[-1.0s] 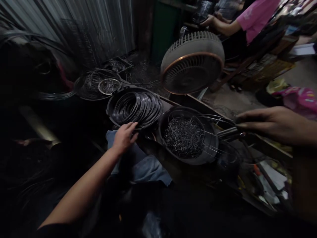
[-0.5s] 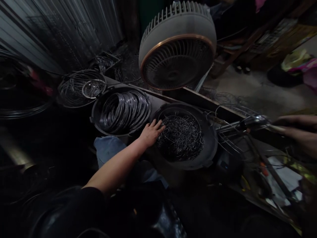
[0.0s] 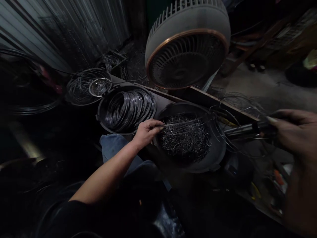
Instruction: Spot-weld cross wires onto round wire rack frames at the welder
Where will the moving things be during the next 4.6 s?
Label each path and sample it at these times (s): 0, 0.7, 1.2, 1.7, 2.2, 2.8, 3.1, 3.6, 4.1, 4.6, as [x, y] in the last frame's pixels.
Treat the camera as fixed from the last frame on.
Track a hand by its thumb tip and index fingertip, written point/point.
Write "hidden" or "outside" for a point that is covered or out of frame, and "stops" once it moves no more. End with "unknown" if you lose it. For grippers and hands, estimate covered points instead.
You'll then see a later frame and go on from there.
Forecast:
round wire rack frame: [240, 124] [133, 134] [53, 173] [17, 225] [15, 233] outside outside outside outside [50, 211]
thin metal wire piece: [176, 123] [128, 140] hidden hidden hidden hidden hidden hidden hidden hidden
left hand: [163, 127]/[165, 125] [119, 148]/[122, 142] [55, 194]/[57, 184] outside/[11, 234] outside unknown
right hand: [267, 119]/[274, 111] [141, 148]/[138, 146] [82, 178]/[77, 177] [48, 207]/[52, 205] [13, 223]/[33, 210] [5, 195]/[14, 193] [0, 189]/outside [4, 187]/[5, 191] [0, 196]/[10, 196] [33, 209]/[56, 201]

